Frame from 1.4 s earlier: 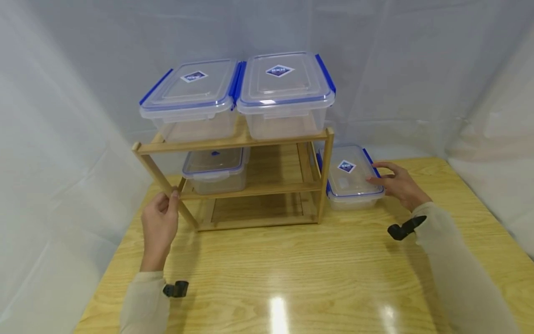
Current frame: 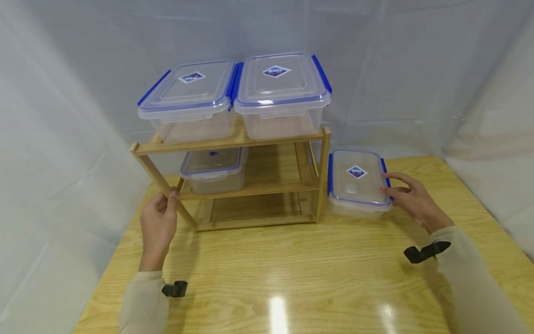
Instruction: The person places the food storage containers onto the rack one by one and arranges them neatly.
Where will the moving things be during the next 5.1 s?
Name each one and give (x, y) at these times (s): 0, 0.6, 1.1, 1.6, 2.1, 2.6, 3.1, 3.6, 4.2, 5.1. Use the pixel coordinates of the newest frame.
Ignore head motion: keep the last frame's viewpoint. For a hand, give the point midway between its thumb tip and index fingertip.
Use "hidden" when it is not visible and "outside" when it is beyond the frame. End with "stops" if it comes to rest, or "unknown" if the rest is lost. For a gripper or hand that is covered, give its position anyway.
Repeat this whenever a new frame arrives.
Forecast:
clear food storage container with blue clips: (358, 183) (371, 193) (378, 208) (379, 226) (367, 242) (324, 243) (301, 226) (290, 206) (284, 193) (282, 181)
right hand: (370, 180) (389, 194) (400, 210) (404, 226) (398, 236) (359, 231) (331, 219) (318, 208) (308, 194) (303, 175)

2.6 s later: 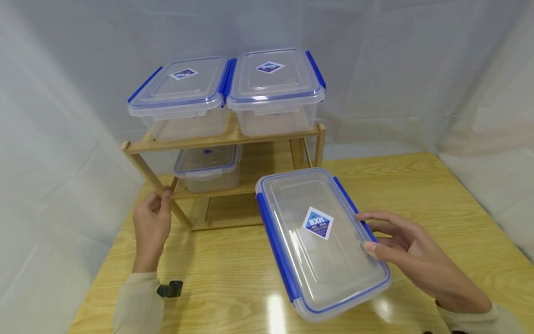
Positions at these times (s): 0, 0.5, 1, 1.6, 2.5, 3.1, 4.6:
clear food storage container with blue clips: (320, 240) (296, 224) (285, 204) (279, 190) (276, 178) (275, 175) hidden
right hand: (354, 227) (327, 217) (313, 205) (303, 191) (298, 173) (294, 183) unknown

